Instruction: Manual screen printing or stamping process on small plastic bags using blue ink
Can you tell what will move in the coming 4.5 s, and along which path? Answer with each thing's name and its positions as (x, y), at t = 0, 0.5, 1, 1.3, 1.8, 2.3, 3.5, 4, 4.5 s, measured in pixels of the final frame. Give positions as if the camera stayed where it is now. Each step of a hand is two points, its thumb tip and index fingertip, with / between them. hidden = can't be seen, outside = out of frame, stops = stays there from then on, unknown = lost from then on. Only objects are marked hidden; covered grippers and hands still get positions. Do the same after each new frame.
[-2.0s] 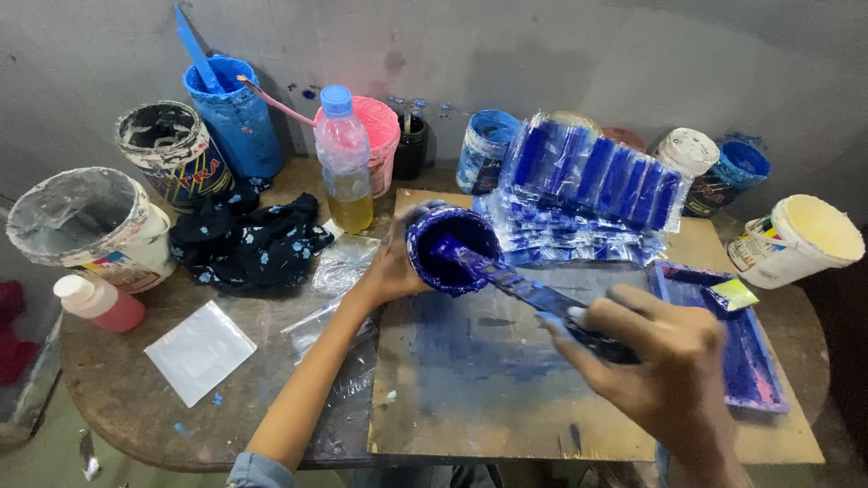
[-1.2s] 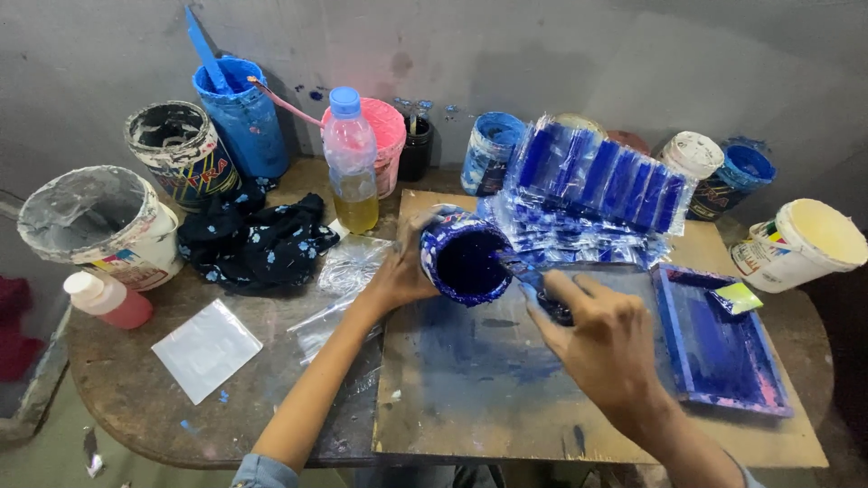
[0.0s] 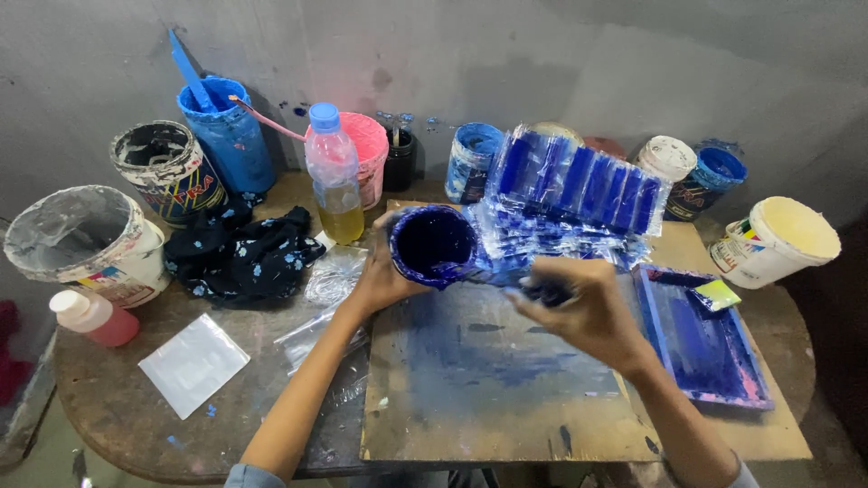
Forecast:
white can of dark blue ink: (433, 245) (435, 240) (446, 252) (446, 249) (455, 252) (458, 254) (428, 200) stops
ink-covered dark spatula: (505, 282) (479, 275) (499, 261) (509, 263) (530, 267) (541, 266) (493, 121) stops
left hand: (443, 277)/(399, 204) (441, 277)/(399, 212) (443, 289)/(411, 226) (442, 286)/(410, 228) (452, 287)/(422, 225) (453, 288)/(424, 225) (445, 237)/(392, 181) (377, 256)/(359, 233) (251, 263)/(234, 250)
right hand: (505, 300)/(525, 296) (482, 284)/(511, 298) (495, 268)/(519, 278) (506, 273)/(534, 285) (524, 281)/(557, 289) (533, 275)/(559, 274) (528, 271)/(524, 234) (540, 271)/(539, 238) (514, 313)/(490, 314)

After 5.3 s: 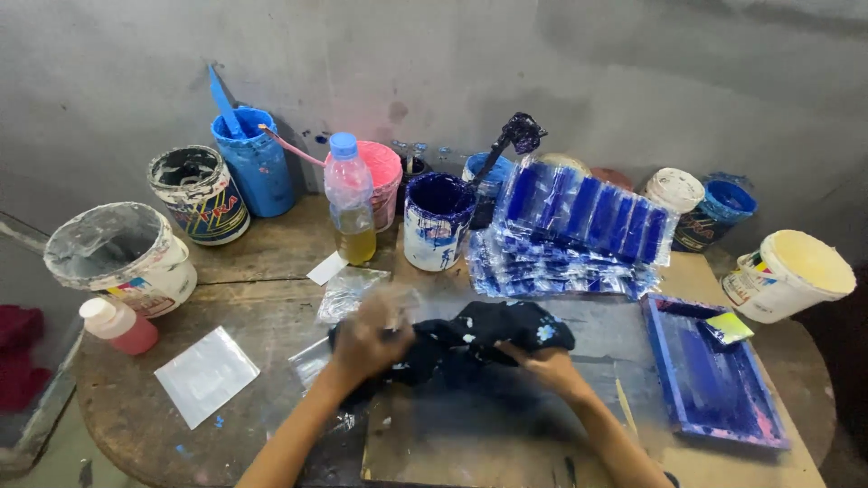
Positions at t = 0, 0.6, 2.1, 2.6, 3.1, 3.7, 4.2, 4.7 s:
black cloth with blue flowers: (454, 346) (507, 316) (509, 331) (524, 326) (665, 361) (469, 336) (471, 430) (547, 366)
blue-capped bottle of yellow liquid: (350, 199) (351, 199) (417, 284) (303, 207) (270, 207) (273, 214) stops
left hand: (415, 315)/(407, 303) (373, 245)/(330, 202) (405, 288)/(436, 266) (328, 251)/(283, 215) (302, 242)/(254, 215) (283, 238)/(215, 223) (293, 251)/(244, 234) (314, 257)/(271, 239)
right hand: (496, 344)/(499, 334) (572, 301)/(578, 283) (510, 295)/(525, 310) (571, 290)/(573, 293) (604, 367)/(612, 353) (434, 315)/(425, 315) outside/(419, 455) (556, 393)/(512, 348)

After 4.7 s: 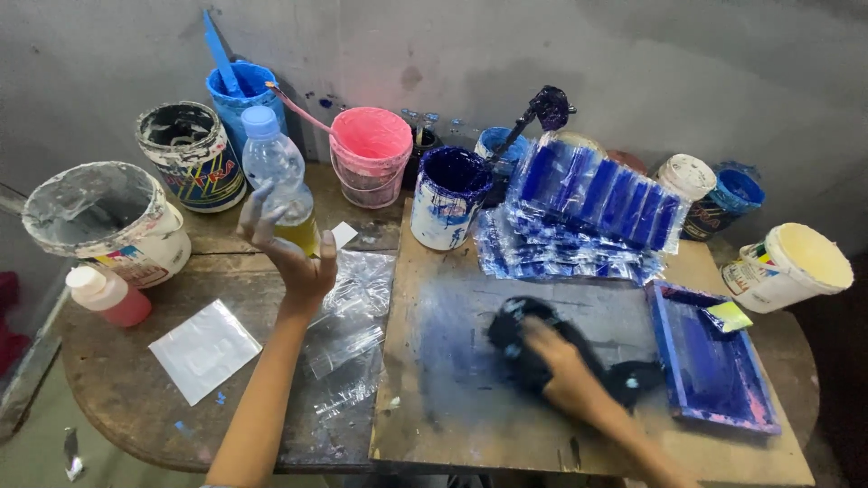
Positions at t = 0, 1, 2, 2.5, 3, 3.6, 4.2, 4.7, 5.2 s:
black cloth with blue flowers: (556, 352) (462, 306) (486, 326) (493, 313) (477, 328) (462, 378) (567, 362) (425, 411) (590, 329)
left hand: (325, 234)/(282, 213) (414, 271)/(421, 253) (427, 310)/(438, 283) (419, 302)/(434, 274) (407, 282)/(412, 268) (387, 266)/(398, 255) (394, 273)/(405, 268) (414, 294)/(426, 285) (415, 297)/(426, 288)
right hand: (559, 378)/(518, 332) (449, 297)/(437, 269) (428, 325)/(449, 287) (435, 291)/(450, 267) (433, 331)/(441, 296) (426, 427)/(402, 380) (570, 393)/(572, 348) (419, 465)/(404, 416) (586, 344)/(600, 316)

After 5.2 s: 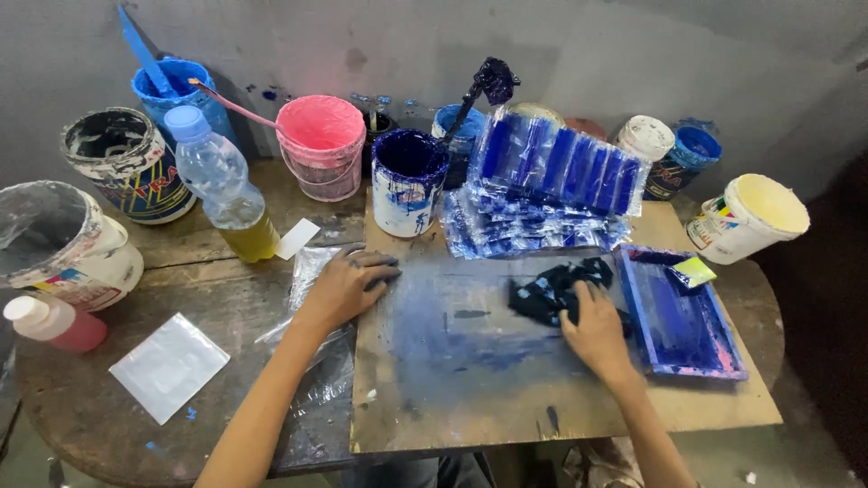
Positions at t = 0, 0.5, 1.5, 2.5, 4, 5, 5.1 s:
black cloth with blue flowers: (563, 296) (393, 364) (551, 314) (503, 443) (431, 417) (477, 350) (484, 342)
left hand: (385, 284)/(396, 275) (377, 277)/(395, 265) (440, 330)/(441, 332) (420, 297)/(426, 280) (404, 278)/(400, 254) (425, 303)/(418, 290) (425, 301)/(417, 293)
right hand: (560, 311)/(572, 282) (388, 409)/(368, 368) (551, 327)/(540, 287) (531, 475)/(502, 453) (446, 431)/(418, 441) (466, 320)/(454, 305) (475, 322)/(461, 285)

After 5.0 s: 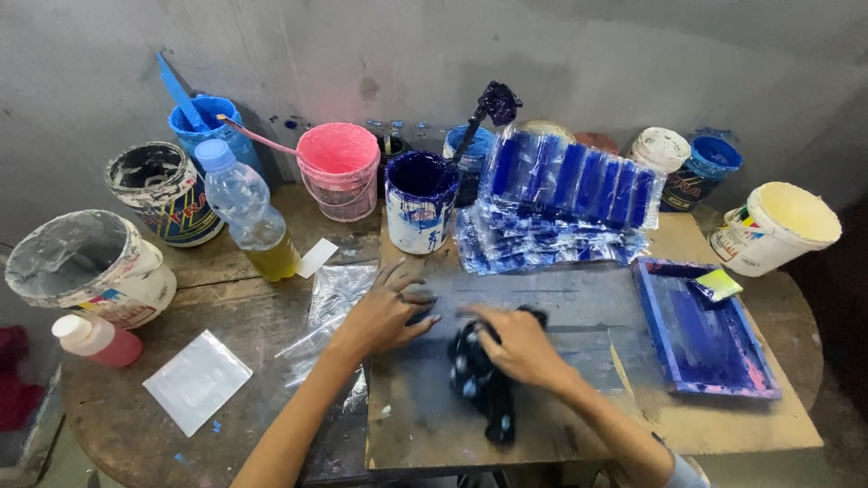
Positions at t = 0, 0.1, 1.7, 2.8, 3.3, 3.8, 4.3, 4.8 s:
black cloth with blue flowers: (488, 366) (495, 358) (506, 362) (534, 329) (416, 426) (526, 326) (542, 335) (531, 366)
left hand: (437, 319)/(431, 307) (437, 317)/(430, 309) (448, 316)/(453, 314) unknown
right hand: (477, 336)/(466, 321) (486, 338)/(472, 301) (473, 318)/(470, 313) (518, 330)/(514, 294) (422, 481)/(383, 450) (494, 362)/(492, 314) (515, 372)/(516, 322) (506, 401)/(506, 356)

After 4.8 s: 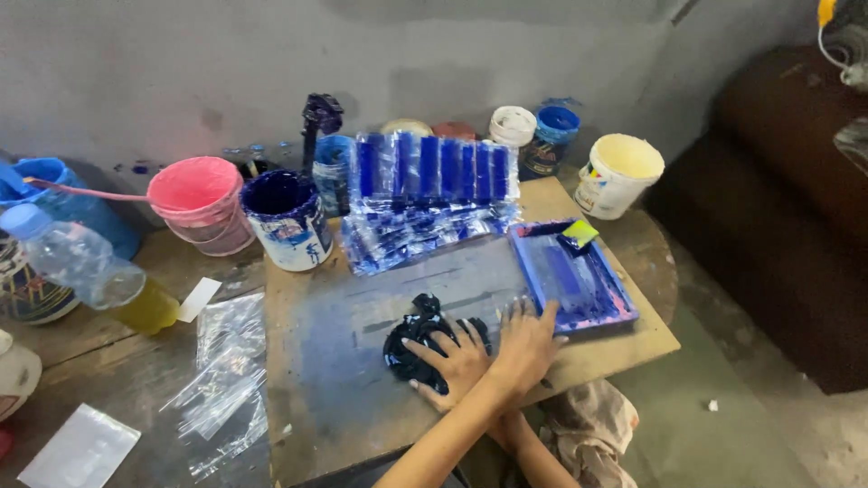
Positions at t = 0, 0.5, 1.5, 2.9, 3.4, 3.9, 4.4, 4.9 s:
black cloth with blue flowers: (430, 346) (429, 345) (541, 238) (636, 308) (436, 396) (587, 375) (529, 412) hidden
blue screen printing frame with yellow squeegee: (572, 277) (570, 272) (417, 324) (411, 333) (336, 345) (266, 356) (254, 357) hidden
left hand: (562, 336)/(555, 300) (539, 327)/(557, 318) (399, 413)/(394, 397) (387, 441)/(387, 406) unknown
right hand: (414, 384)/(405, 342) (413, 376)/(404, 337) (527, 249)/(526, 227) (613, 315)/(631, 300) (418, 427)/(414, 413) (584, 384)/(583, 362) (533, 451)/(552, 439) unknown

